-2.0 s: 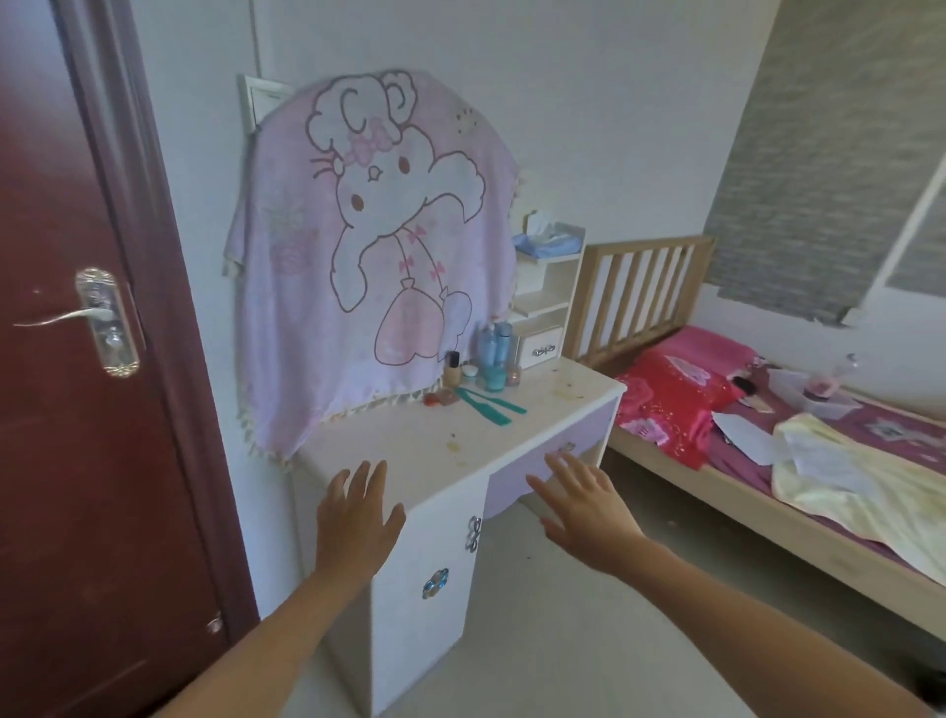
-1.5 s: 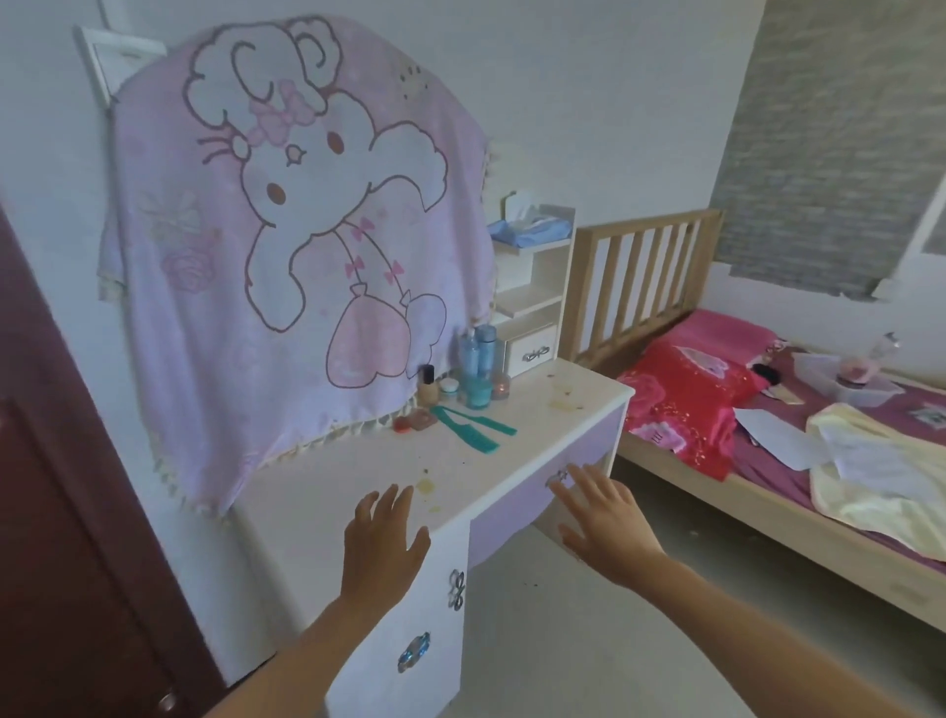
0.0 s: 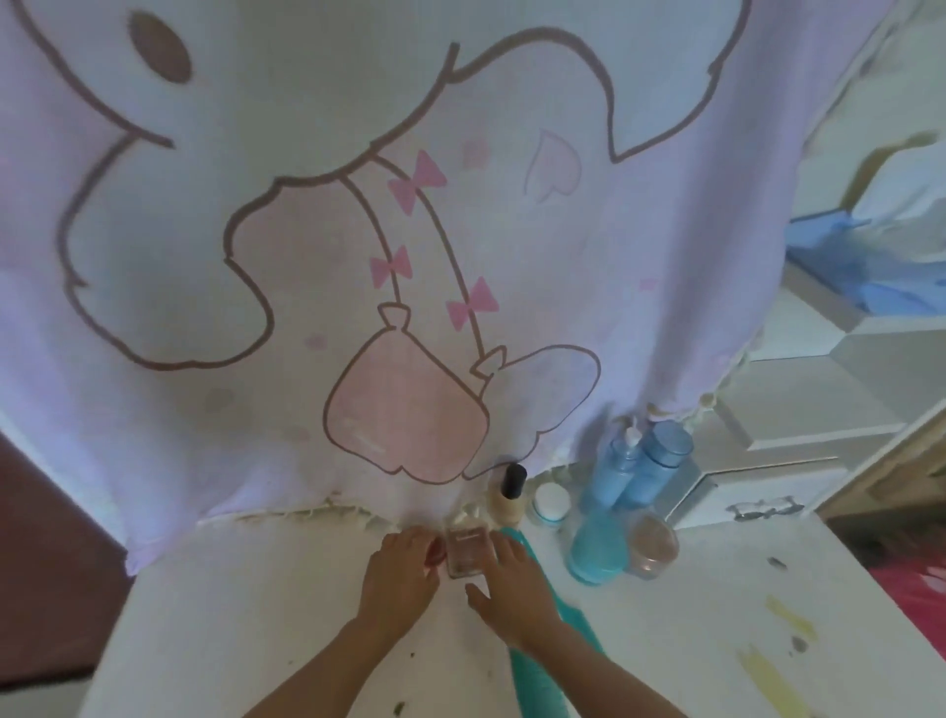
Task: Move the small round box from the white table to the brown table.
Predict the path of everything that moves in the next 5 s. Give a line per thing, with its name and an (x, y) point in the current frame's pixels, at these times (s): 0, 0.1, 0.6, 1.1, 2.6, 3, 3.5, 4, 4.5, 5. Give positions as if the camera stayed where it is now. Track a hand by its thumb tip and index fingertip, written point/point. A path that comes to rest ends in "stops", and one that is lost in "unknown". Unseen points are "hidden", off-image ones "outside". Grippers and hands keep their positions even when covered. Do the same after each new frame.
small round red pot: (436, 552) (439, 547) (425, 567) (377, 584) hidden hidden hidden hidden hidden hidden
square clear pink compact: (469, 552) (467, 550) (457, 555) (440, 559) hidden hidden hidden hidden hidden hidden
left hand: (433, 568)/(433, 534) (447, 589)/(440, 559) (426, 578)/(423, 556) (383, 605)/(377, 573) unknown
right hand: (467, 578)/(471, 526) (466, 616)/(463, 557) (476, 572)/(455, 535) (451, 580)/(424, 530) unknown

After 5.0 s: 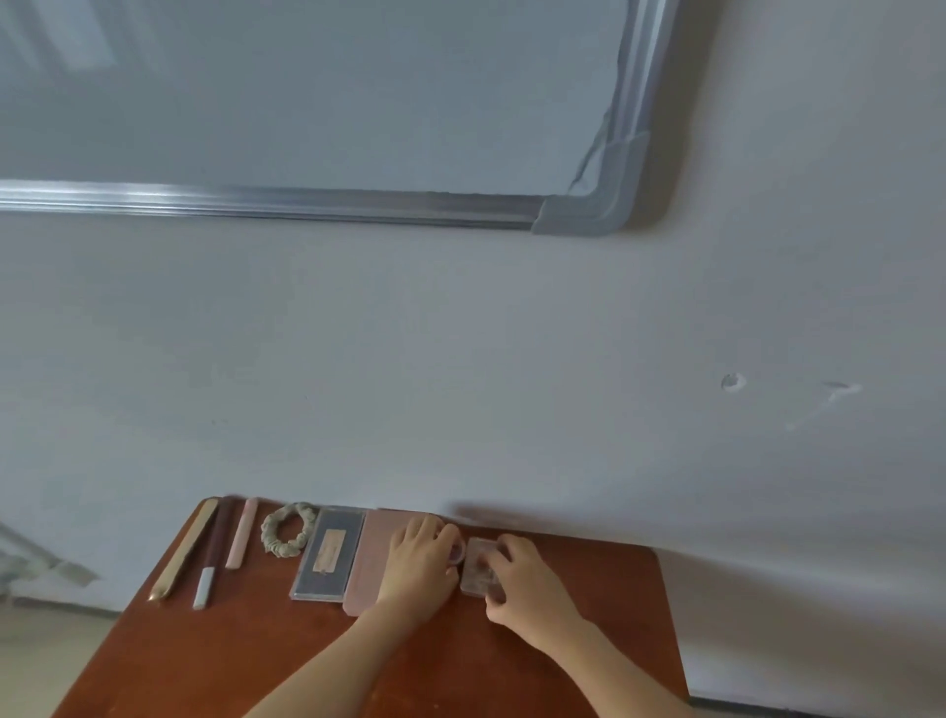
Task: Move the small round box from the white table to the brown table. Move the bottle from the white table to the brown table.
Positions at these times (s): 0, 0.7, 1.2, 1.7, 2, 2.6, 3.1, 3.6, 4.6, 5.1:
left hand: (451, 571)/(457, 551) (421, 637)/(421, 546) outside/(417, 664) unknown
right hand: (491, 581)/(483, 547) (481, 643)/(484, 584) outside unknown

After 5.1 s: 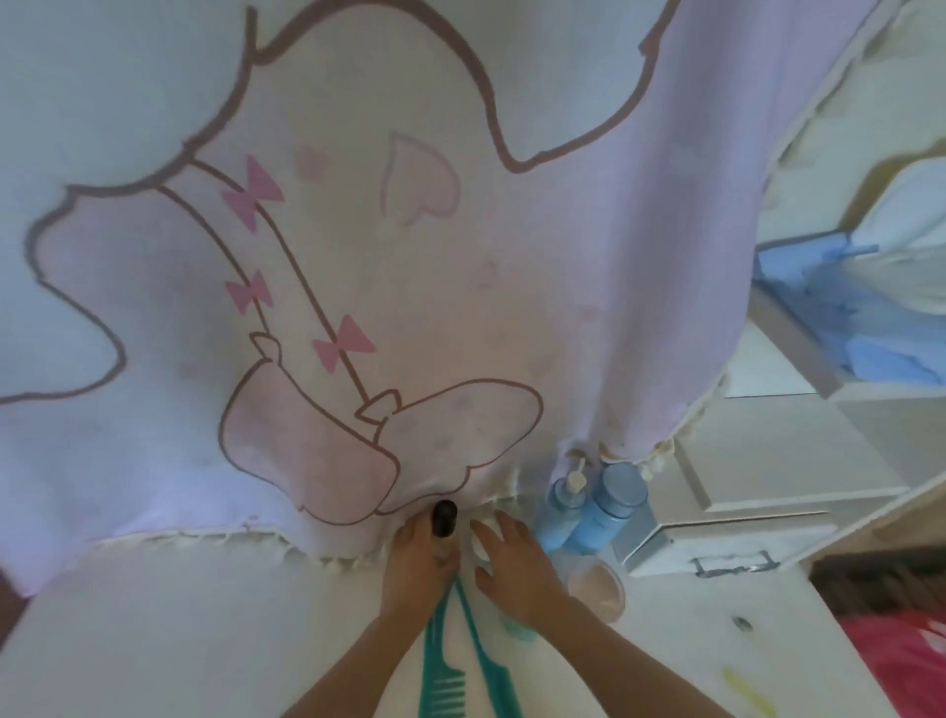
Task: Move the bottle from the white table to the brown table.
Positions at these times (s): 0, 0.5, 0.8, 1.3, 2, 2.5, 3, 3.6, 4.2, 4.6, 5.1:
foundation bottle with black cap: (443, 533) (427, 544) (352, 603) outside hidden hidden hidden hidden hidden hidden hidden
small jar with white lid: (482, 539) (464, 552) (417, 572) outside hidden hidden hidden hidden hidden hidden hidden
left hand: (453, 546)/(433, 508) (443, 552)/(419, 526) (369, 606)/(351, 592) outside unknown
right hand: (474, 560)/(468, 511) (472, 565)/(457, 521) (422, 598)/(401, 541) outside unknown

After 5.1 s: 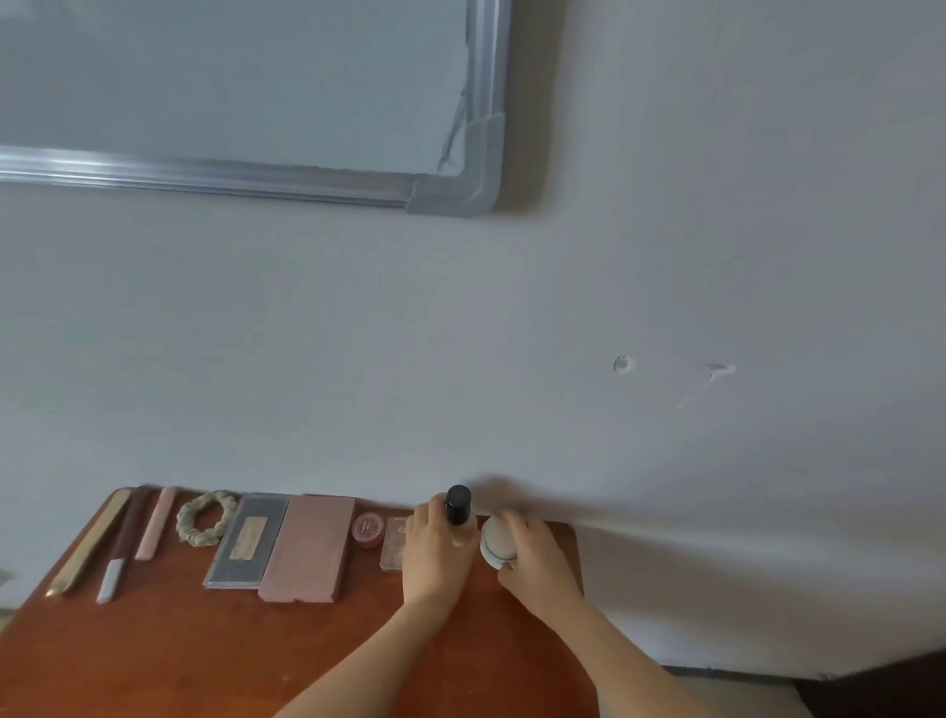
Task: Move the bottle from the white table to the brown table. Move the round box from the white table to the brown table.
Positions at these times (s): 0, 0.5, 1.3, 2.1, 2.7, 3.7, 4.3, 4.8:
left hand: (466, 511)/(452, 506) (423, 573)/(403, 531) outside/(410, 648) unknown
right hand: (505, 560)/(492, 508) (514, 588)/(517, 523) outside unknown

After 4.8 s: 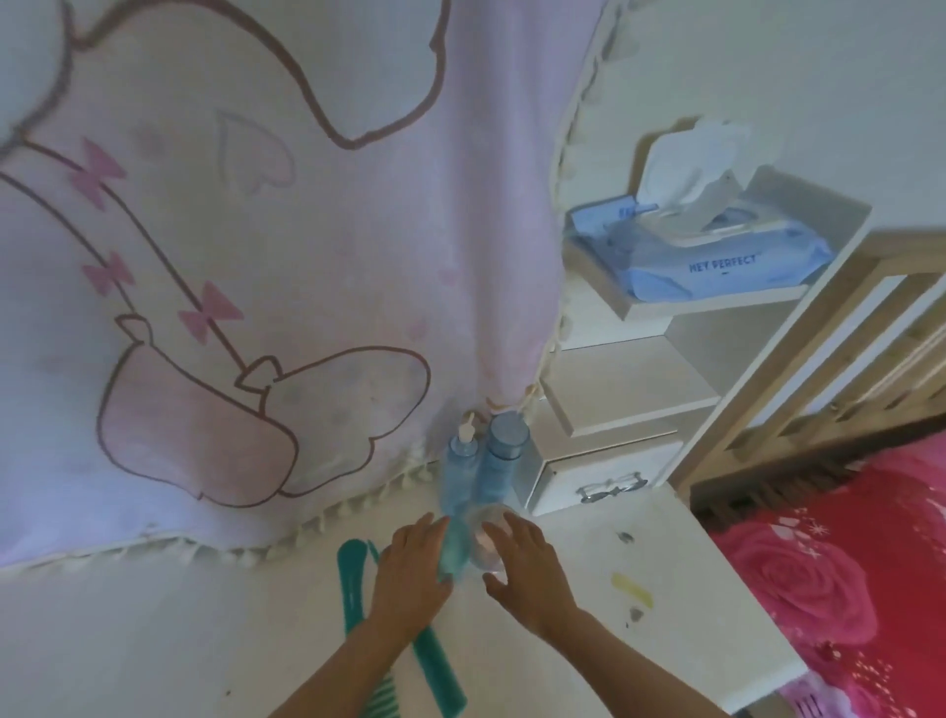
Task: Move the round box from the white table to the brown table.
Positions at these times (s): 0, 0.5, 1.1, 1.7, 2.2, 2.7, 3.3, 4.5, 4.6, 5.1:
round teal jar: (451, 548) (450, 544) (211, 668) hidden hidden hidden hidden hidden hidden hidden
round clear pink powder jar: (489, 537) (485, 533) (323, 579) hidden hidden hidden hidden hidden hidden hidden
left hand: (450, 559)/(446, 501) (461, 563)/(442, 501) (240, 686)/(164, 618) unknown
right hand: (478, 625)/(479, 544) (476, 574)/(473, 523) (313, 612)/(294, 552) unknown

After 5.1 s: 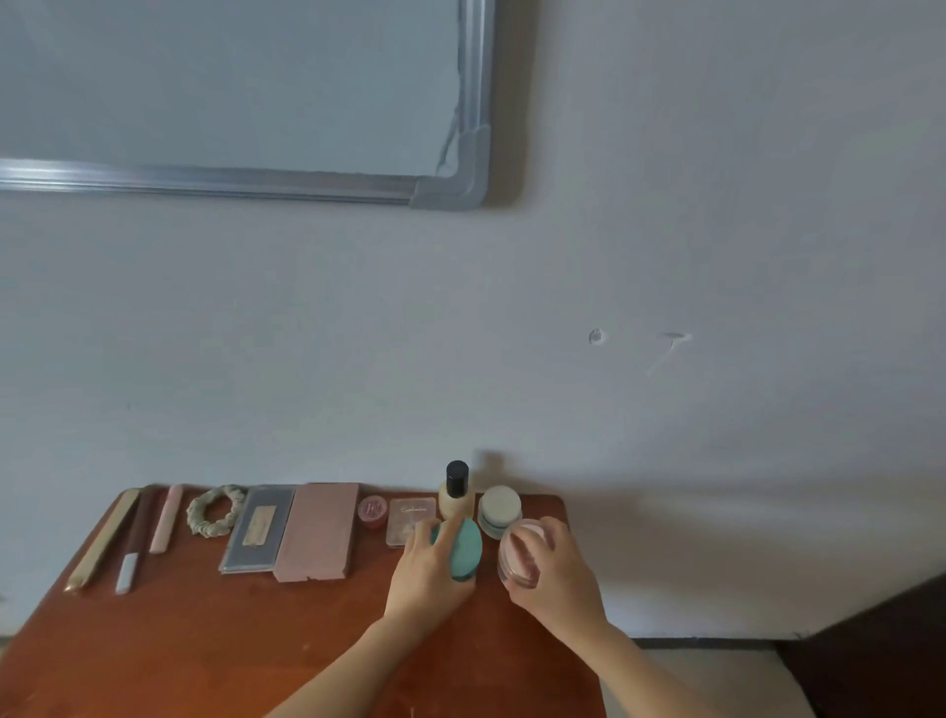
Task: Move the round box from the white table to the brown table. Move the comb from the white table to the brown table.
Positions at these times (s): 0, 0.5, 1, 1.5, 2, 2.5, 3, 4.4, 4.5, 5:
left hand: (475, 563)/(462, 496) (485, 559)/(467, 490) (439, 588)/(418, 520) (587, 710)/(602, 630) unknown
right hand: (505, 578)/(508, 527) (493, 567)/(503, 512) (519, 591)/(532, 525) outside unknown

